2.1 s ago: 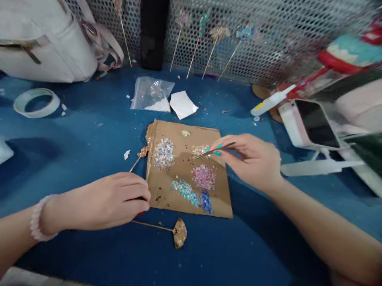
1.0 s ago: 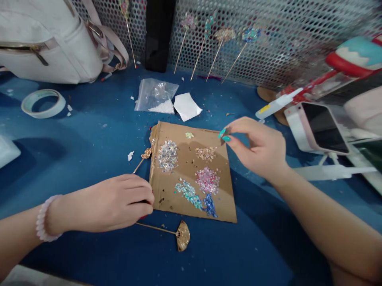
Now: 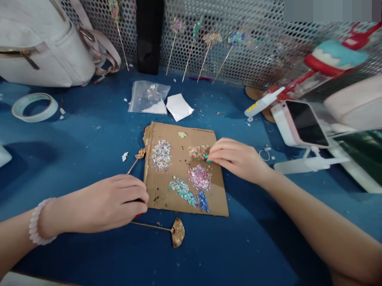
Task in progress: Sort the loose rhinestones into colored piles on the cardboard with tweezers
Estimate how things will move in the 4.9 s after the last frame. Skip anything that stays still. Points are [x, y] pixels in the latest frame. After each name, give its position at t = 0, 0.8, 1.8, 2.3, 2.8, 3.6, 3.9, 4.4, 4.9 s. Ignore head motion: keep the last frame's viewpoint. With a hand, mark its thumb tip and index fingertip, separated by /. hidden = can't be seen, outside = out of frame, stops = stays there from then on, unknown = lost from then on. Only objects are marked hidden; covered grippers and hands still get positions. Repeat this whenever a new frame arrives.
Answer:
metal tweezers: [209, 156] [215, 145] [240, 142] [226, 158] stops
left hand: [138, 210]/[143, 216] [139, 205]/[146, 203] [136, 187]/[143, 181] [136, 186]/[143, 181] [137, 185]/[143, 182] stops
right hand: [210, 157]/[207, 164] [219, 147]/[213, 146] [232, 145]/[237, 145] [213, 168]/[213, 160] [213, 167]/[214, 161] [215, 167]/[216, 161] [214, 167]/[216, 163] [214, 166]/[216, 162] [214, 164]/[216, 158]

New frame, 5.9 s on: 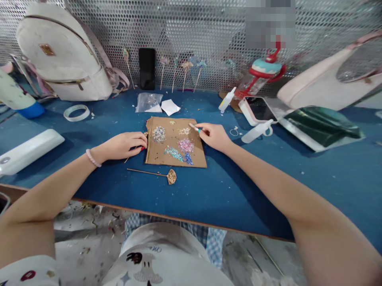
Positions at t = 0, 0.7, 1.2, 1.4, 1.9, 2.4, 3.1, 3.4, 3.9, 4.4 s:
metal tweezers: [196, 128] [199, 129] [200, 133] [203, 136] [205, 136] [202, 139] [217, 122] [212, 126] [209, 128] [212, 128]
right hand: [200, 133]/[193, 129] [200, 135]/[194, 130] [202, 138]/[196, 134] [206, 142]/[199, 138] [207, 141]/[199, 137] [205, 143]/[196, 142] [213, 125]/[213, 129] [207, 128]/[210, 129] [204, 131]/[207, 130] [208, 131]/[209, 131]

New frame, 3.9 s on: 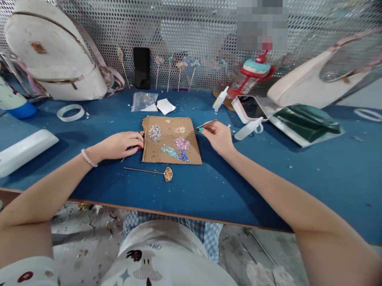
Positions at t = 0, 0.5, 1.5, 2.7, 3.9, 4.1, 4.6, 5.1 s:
metal tweezers: [203, 126] [206, 126] [209, 126] [212, 124] [208, 125] stops
right hand: [198, 129]/[201, 128] [202, 129]/[203, 129] [202, 127]/[207, 128] [206, 126]/[209, 125] [201, 128]/[204, 126] stops

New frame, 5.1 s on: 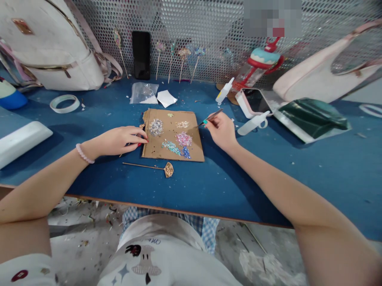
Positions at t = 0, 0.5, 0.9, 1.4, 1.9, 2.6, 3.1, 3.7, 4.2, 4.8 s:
left hand: [139, 144]/[148, 146] [140, 145]/[148, 145] [144, 151]/[153, 148] [143, 157]/[153, 149] stops

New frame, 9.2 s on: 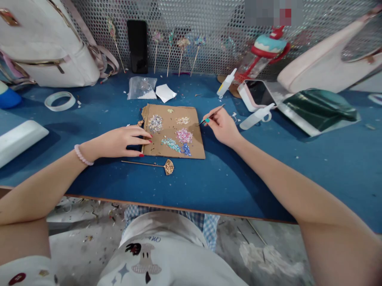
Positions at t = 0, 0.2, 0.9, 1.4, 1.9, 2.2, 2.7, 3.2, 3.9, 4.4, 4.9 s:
right hand: [203, 120]/[208, 117] [203, 119]/[208, 117] [205, 118]/[209, 116] [203, 122]/[207, 118] [202, 126]/[207, 119] [202, 127]/[204, 125] stops

